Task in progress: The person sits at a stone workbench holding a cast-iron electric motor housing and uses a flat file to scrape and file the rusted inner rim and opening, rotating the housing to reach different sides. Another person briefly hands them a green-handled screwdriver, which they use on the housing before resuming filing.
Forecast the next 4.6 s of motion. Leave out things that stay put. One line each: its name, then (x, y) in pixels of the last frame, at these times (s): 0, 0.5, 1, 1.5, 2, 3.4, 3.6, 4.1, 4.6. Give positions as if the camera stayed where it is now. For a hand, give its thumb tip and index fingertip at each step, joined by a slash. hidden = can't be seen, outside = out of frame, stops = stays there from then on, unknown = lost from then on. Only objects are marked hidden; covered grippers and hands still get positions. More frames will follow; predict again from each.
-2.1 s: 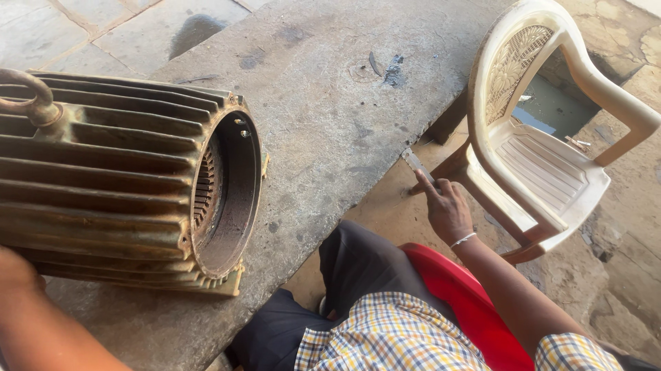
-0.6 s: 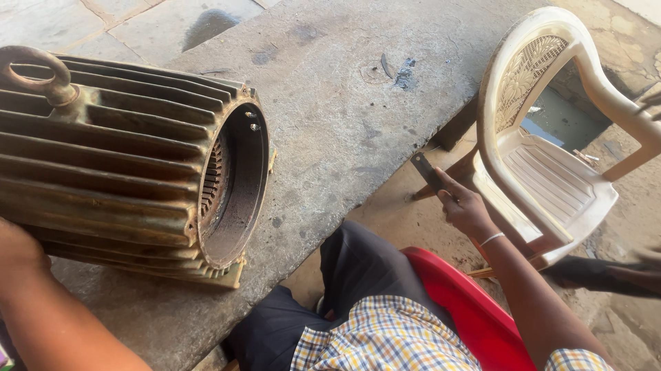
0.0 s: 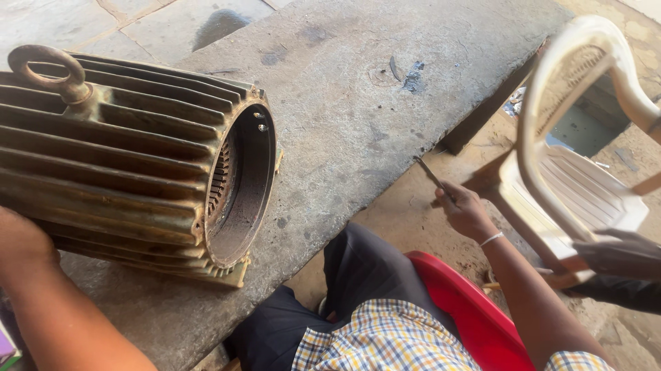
long flat red-and-black file blade: (463, 214) (463, 208) (462, 207) (456, 210) (448, 210) (393, 208) (387, 208) (339, 226) (379, 195)
left hand: outside/(17, 149) outside/(35, 161) (5, 184)/(33, 166) outside/(30, 167) outside/(17, 151) outside stops
right hand: (436, 191)/(433, 181) (438, 184)/(443, 189) (441, 183)/(446, 182) (439, 195)/(440, 183) (424, 192)/(431, 169) (311, 203)/(297, 180) (304, 203)/(288, 178) (280, 240)/(261, 230) (295, 189)/(275, 168)

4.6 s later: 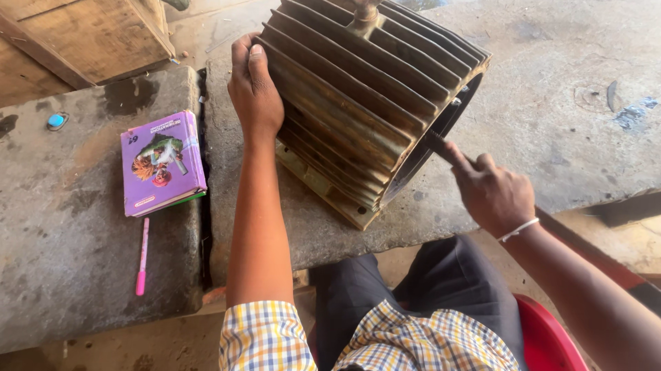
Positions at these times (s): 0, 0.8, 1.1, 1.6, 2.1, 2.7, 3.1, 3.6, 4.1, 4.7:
long flat red-and-black file blade: (542, 222) (502, 222) (516, 206) (526, 227) (510, 206) (533, 204) (506, 171) (526, 167) (509, 154) (515, 133)
right hand: (450, 176)/(439, 148) (428, 191)/(419, 167) (435, 163)/(419, 136) (409, 183)/(396, 165) (420, 173)/(407, 152) (426, 169)/(415, 152) (435, 153)/(429, 141) (405, 173)/(398, 166) (413, 150)/(409, 138) (415, 166)/(408, 155)

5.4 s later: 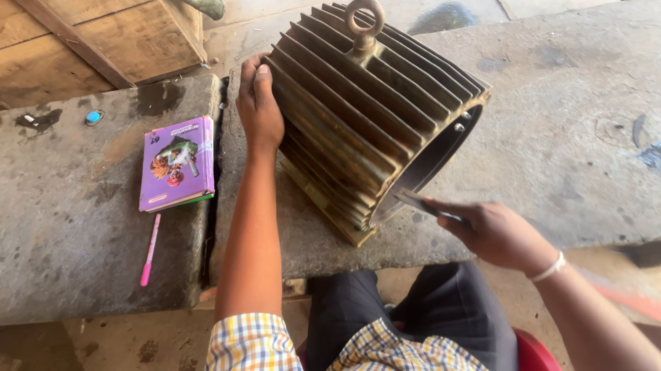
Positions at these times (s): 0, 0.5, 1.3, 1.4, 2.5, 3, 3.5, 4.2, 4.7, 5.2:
finned cast-iron motor housing: (369, 122) (369, 122) (369, 122) (369, 122) (369, 122) (369, 122) (369, 122) (337, 129) (383, 130) (430, 118)
long flat red-and-black file blade: (532, 258) outside outside outside outside outside (629, 248) (434, 96) (475, 49) (510, 7)
left hand: (260, 69)/(269, 56) (250, 79)/(261, 66) (253, 79)/(270, 60) (253, 79)/(270, 60) (253, 78)/(266, 61) (257, 74)/(258, 58) (265, 73)/(273, 64) (276, 79)/(274, 62) (293, 121)/(315, 118) (326, 19)/(347, 2)
right hand: (441, 221)/(430, 198) (628, 245)/(650, 222) outside outside outside outside unknown

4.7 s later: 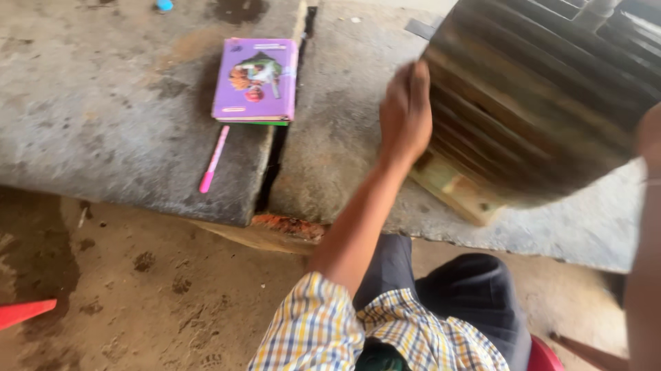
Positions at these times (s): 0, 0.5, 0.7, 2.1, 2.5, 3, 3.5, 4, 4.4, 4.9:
finned cast-iron motor housing: (532, 103) (561, 113) (561, 120) (516, 128) (498, 138) (456, 131) (463, 133) (459, 120) (434, 117) (434, 117)
long flat red-and-black file blade: outside outside outside outside outside outside outside (649, 246) (602, 321) (507, 310)
left hand: (420, 69)/(431, 74) outside outside/(554, 8) unknown

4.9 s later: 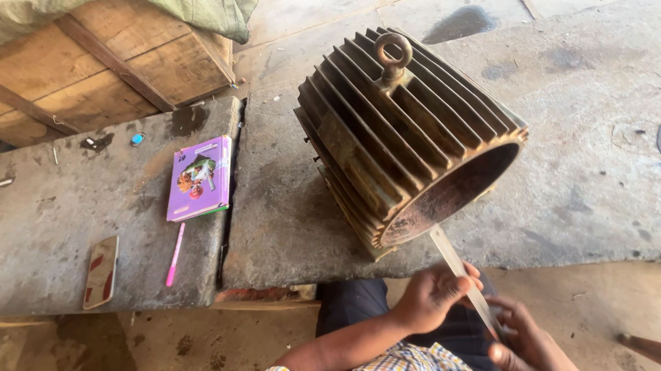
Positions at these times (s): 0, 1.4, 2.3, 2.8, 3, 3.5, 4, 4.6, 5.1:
long flat red-and-black file blade: (494, 330) hidden hidden (430, 262) (449, 269) (502, 288) (510, 279) (494, 281) (493, 277)
left hand: (461, 282)/(473, 276) (230, 339)/(224, 321) outside outside outside (204, 340)/(163, 320) outside outside outside

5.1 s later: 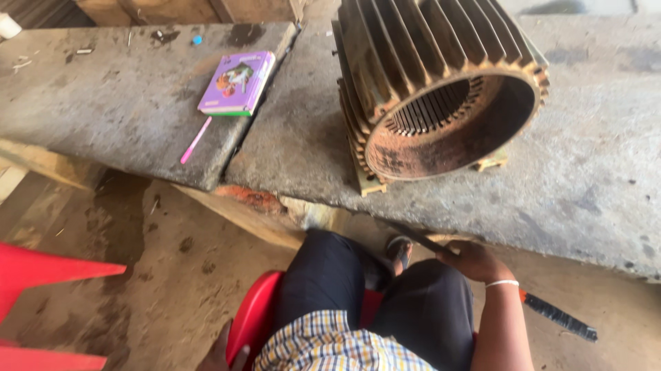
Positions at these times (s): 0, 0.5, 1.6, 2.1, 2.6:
long flat red-and-black file blade: (480, 271) (490, 274) (464, 273) (542, 251) (493, 217)
red plastic armchair: (254, 314) (266, 304) (425, 362) stops
left hand: (249, 333)/(232, 305) (252, 320)/(242, 298) (260, 237)/(257, 213) outside outside/(468, 5)
right hand: (435, 254)/(443, 250) (447, 256)/(457, 256) (427, 270)/(433, 263) (526, 264)/(542, 209) (481, 195)/(466, 136)

